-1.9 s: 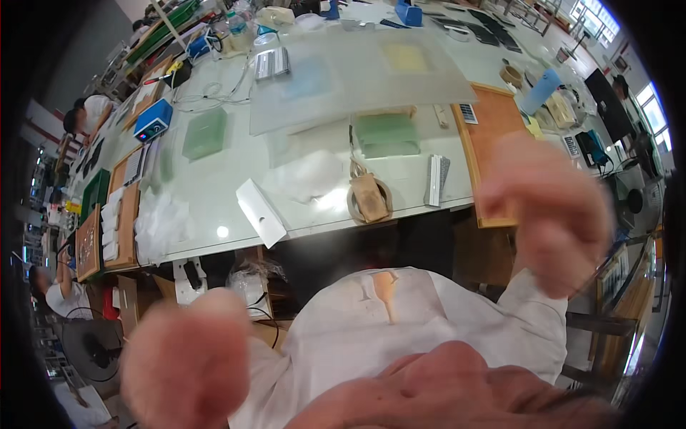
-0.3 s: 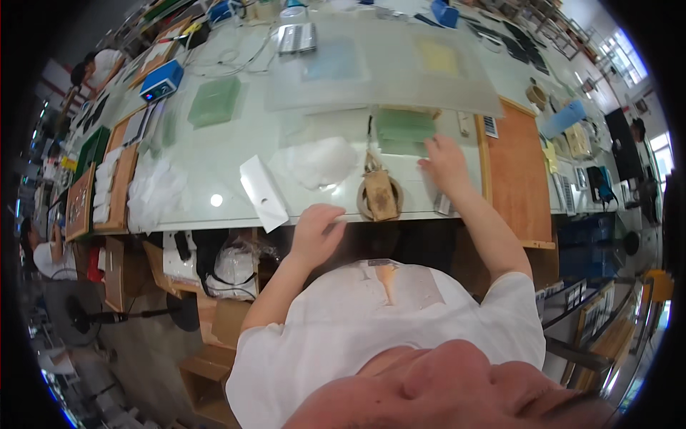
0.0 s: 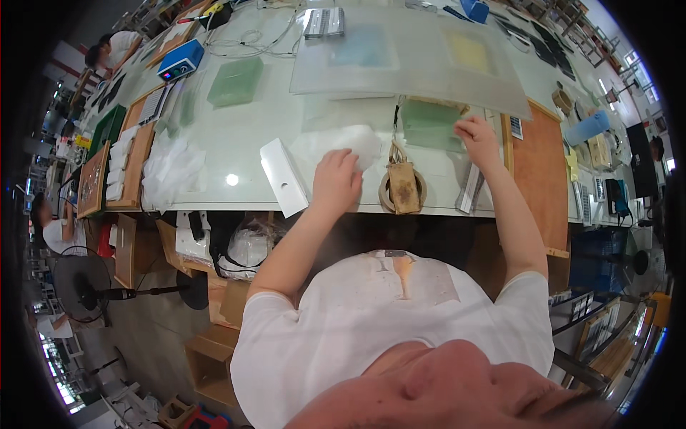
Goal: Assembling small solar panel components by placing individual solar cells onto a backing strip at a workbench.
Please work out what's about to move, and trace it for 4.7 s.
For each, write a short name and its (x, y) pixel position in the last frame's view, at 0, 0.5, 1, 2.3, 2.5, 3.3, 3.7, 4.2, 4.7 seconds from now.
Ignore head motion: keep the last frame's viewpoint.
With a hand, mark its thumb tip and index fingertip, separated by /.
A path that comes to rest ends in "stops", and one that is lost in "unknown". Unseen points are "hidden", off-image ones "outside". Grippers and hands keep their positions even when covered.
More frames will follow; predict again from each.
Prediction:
solar cell strip: (469, 189) (469, 189) (469, 189) (469, 189) (469, 189) (469, 189) (469, 189) (470, 184) (450, 171)
translucent film strip: hidden (348, 139) (330, 148) (406, 191) (405, 190) stops
clear glass plate: (433, 131) (407, 189) (404, 190) hidden hidden hidden hidden hidden hidden
left hand: (356, 172)/(356, 158) (350, 164)/(349, 161) (319, 141)/(325, 138) (396, 175)/(387, 176) (395, 173)/(386, 175) (397, 172)/(386, 174) (399, 234)/(405, 219) (389, 225)/(394, 217) (388, 226)/(391, 219)
right hand: (456, 132)/(457, 126) (427, 205)/(426, 196) (429, 202)/(434, 191) (414, 207)/(424, 201) (413, 206)/(423, 200) (412, 207)/(421, 201) (471, 176)/(485, 155) (471, 178)/(479, 162) (457, 164)/(458, 155)

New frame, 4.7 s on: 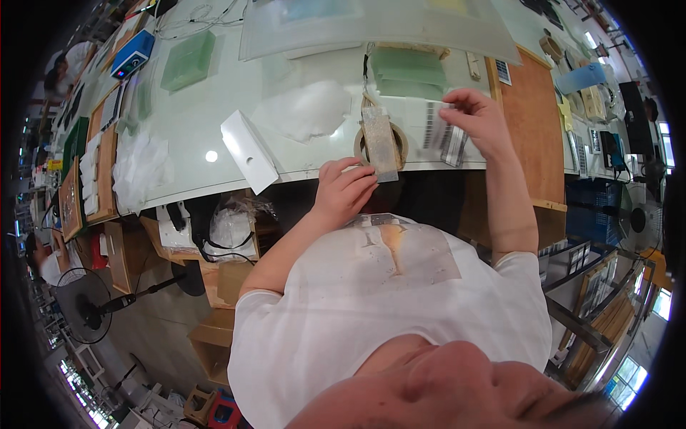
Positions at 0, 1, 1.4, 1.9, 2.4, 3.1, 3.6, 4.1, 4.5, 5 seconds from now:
solar cell strip: (435, 125) (382, 145) stops
left hand: (370, 187)/(373, 180) (373, 187)/(373, 181) (371, 187)/(371, 177) (372, 187)/(375, 178) (371, 190)/(376, 181) (369, 189)/(375, 182) (370, 191)/(374, 185) (372, 190)/(375, 184) (292, 178)/(277, 168) (257, 180)/(252, 170)
right hand: (442, 114)/(443, 103) (379, 116)/(380, 108) (379, 112)/(381, 104) (377, 113)/(379, 105) (401, 108)/(396, 99) (397, 111)/(388, 109) (398, 110)/(389, 108) (398, 113)/(389, 108) (415, 116)/(408, 110) (418, 120)/(413, 114)

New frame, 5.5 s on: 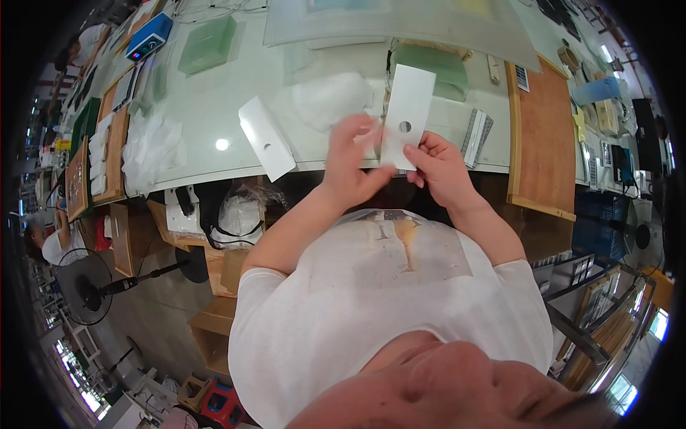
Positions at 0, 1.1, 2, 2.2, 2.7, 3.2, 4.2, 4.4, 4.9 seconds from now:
solar cell strip: hidden hidden (395, 150) (394, 149) (394, 149) (397, 154) (538, 100) (524, 80) (519, 83)
white backing sheet with hole: (407, 117) (405, 137) (397, 148) (396, 148) (395, 148) (396, 153) (541, 100) (527, 80) hidden
left hand: (386, 148)/(381, 131) (390, 134)/(387, 127) (353, 147)/(354, 147) (356, 152)/(357, 152) (356, 151)/(356, 152) (357, 162)/(359, 157) stops
right hand: (407, 148)/(399, 142) (407, 181)/(415, 162) (442, 149)/(442, 142) (434, 150)/(437, 140) (433, 150)/(436, 140) (438, 155)/(439, 142) (544, 118)/(541, 116) (532, 90)/(529, 86) (512, 132)/(520, 123)

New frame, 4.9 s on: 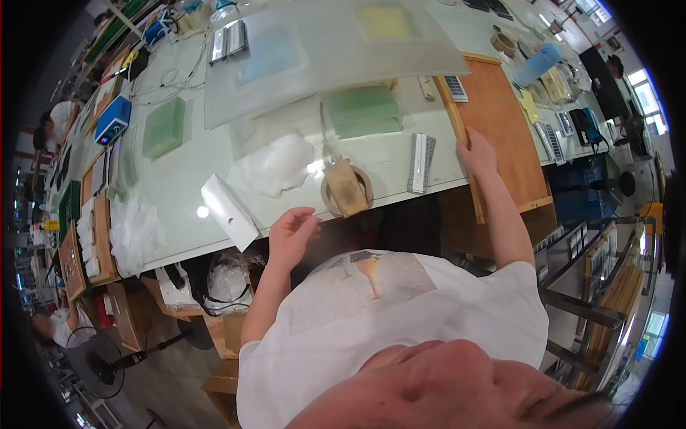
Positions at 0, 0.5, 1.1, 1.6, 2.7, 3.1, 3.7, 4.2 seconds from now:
translucent film strip: hidden hidden hidden (283, 158) (260, 194) (272, 200) (304, 183) (330, 194)
clear glass plate: hidden (365, 121) (367, 121) (374, 185) (351, 189) (343, 190) hidden hidden
wooden tray: (498, 134) (484, 147) stops
left hand: (312, 219)/(312, 211) (314, 222)/(314, 213) (295, 186)/(293, 178) (293, 179)/(293, 179) (256, 174)/(261, 171) (255, 192)/(265, 184) (307, 189)/(298, 169) (313, 165)/(321, 169)
right hand: (459, 142)/(466, 130) (396, 133)/(397, 114) (399, 105)/(397, 105) (397, 184)/(403, 170) (378, 198)/(380, 185) (358, 203)/(360, 178) (313, 166)/(309, 161) (347, 195)/(334, 179)

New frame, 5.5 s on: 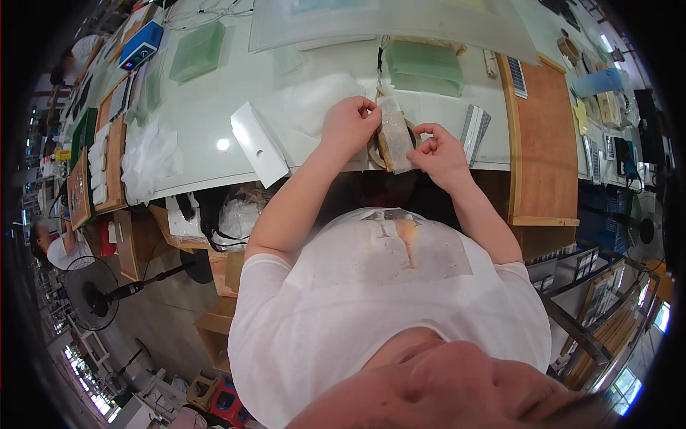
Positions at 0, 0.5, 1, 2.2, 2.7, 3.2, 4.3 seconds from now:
solar cell strip: (474, 133) (474, 133) (474, 133) (470, 134) (471, 136) (471, 135) (393, 137)
left hand: (378, 113)/(373, 114) (379, 114)/(372, 114) (393, 180)/(394, 166) (378, 182)/(381, 175) stops
right hand: (409, 155)/(414, 135) (409, 157)/(412, 135) (462, 144)/(470, 128) (478, 116)/(482, 103) (477, 117)/(481, 107) (475, 117)/(481, 103) (391, 107)/(391, 100)

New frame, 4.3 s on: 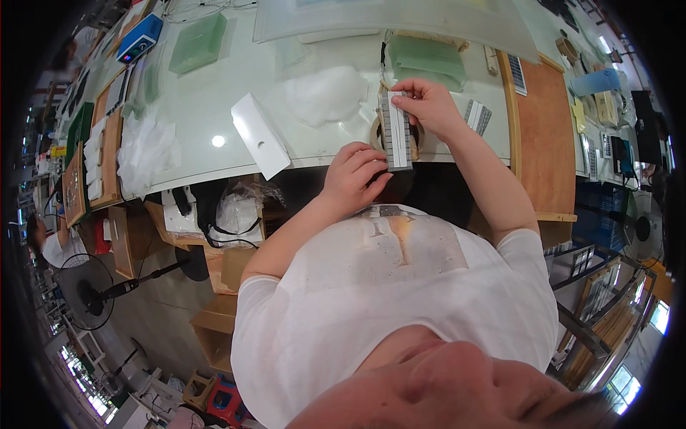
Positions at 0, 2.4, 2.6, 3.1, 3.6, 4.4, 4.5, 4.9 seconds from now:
translucent film strip: hidden hidden hidden (253, 120) (259, 133) (258, 131) (257, 134) (219, 100)
left hand: (384, 176)/(385, 166) (384, 174)/(389, 166) (385, 175)/(390, 167) (317, 169)/(305, 153) (265, 166)/(259, 157) (276, 172)/(264, 160) (268, 166)/(260, 154) (230, 147)/(228, 140)
right hand: (395, 101)/(394, 93) (412, 102)/(405, 96) (412, 102)/(406, 96) (429, 99)/(422, 92) (433, 102)/(426, 95) (435, 106)/(429, 99) (433, 106)/(428, 100) (430, 115)/(424, 106)

